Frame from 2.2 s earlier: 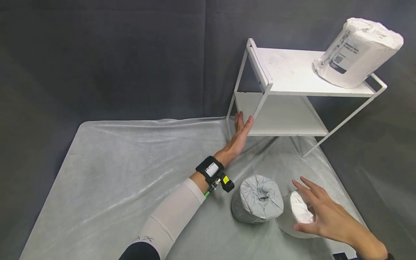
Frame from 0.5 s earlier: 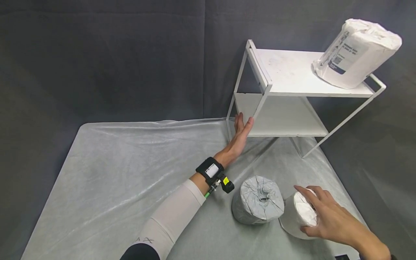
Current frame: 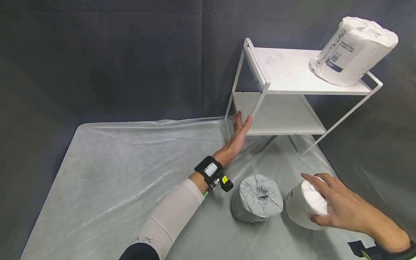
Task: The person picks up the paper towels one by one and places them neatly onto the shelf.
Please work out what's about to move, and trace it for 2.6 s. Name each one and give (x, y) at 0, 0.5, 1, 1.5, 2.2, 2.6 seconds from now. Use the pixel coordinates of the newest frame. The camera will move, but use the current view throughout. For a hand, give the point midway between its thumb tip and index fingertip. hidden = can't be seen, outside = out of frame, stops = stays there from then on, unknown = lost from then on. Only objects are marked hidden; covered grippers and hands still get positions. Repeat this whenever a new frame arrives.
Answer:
white wrapped paper roll with small black logo: (312, 205) (316, 193) (322, 181) (332, 164) (359, 132) hidden
right hand: (299, 192) (304, 181) (311, 171) (320, 153) (344, 119) unknown

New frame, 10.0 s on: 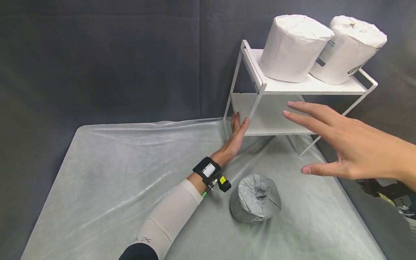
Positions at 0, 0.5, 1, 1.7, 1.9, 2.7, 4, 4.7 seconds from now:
gray wrapped paper roll: (255, 199) (255, 199) (255, 199) (255, 199) (252, 198) (252, 197) (288, 172) (300, 145)
right hand: (290, 144) (268, 165) (254, 182) (243, 195) (241, 194) (243, 193) (281, 165) (294, 137)

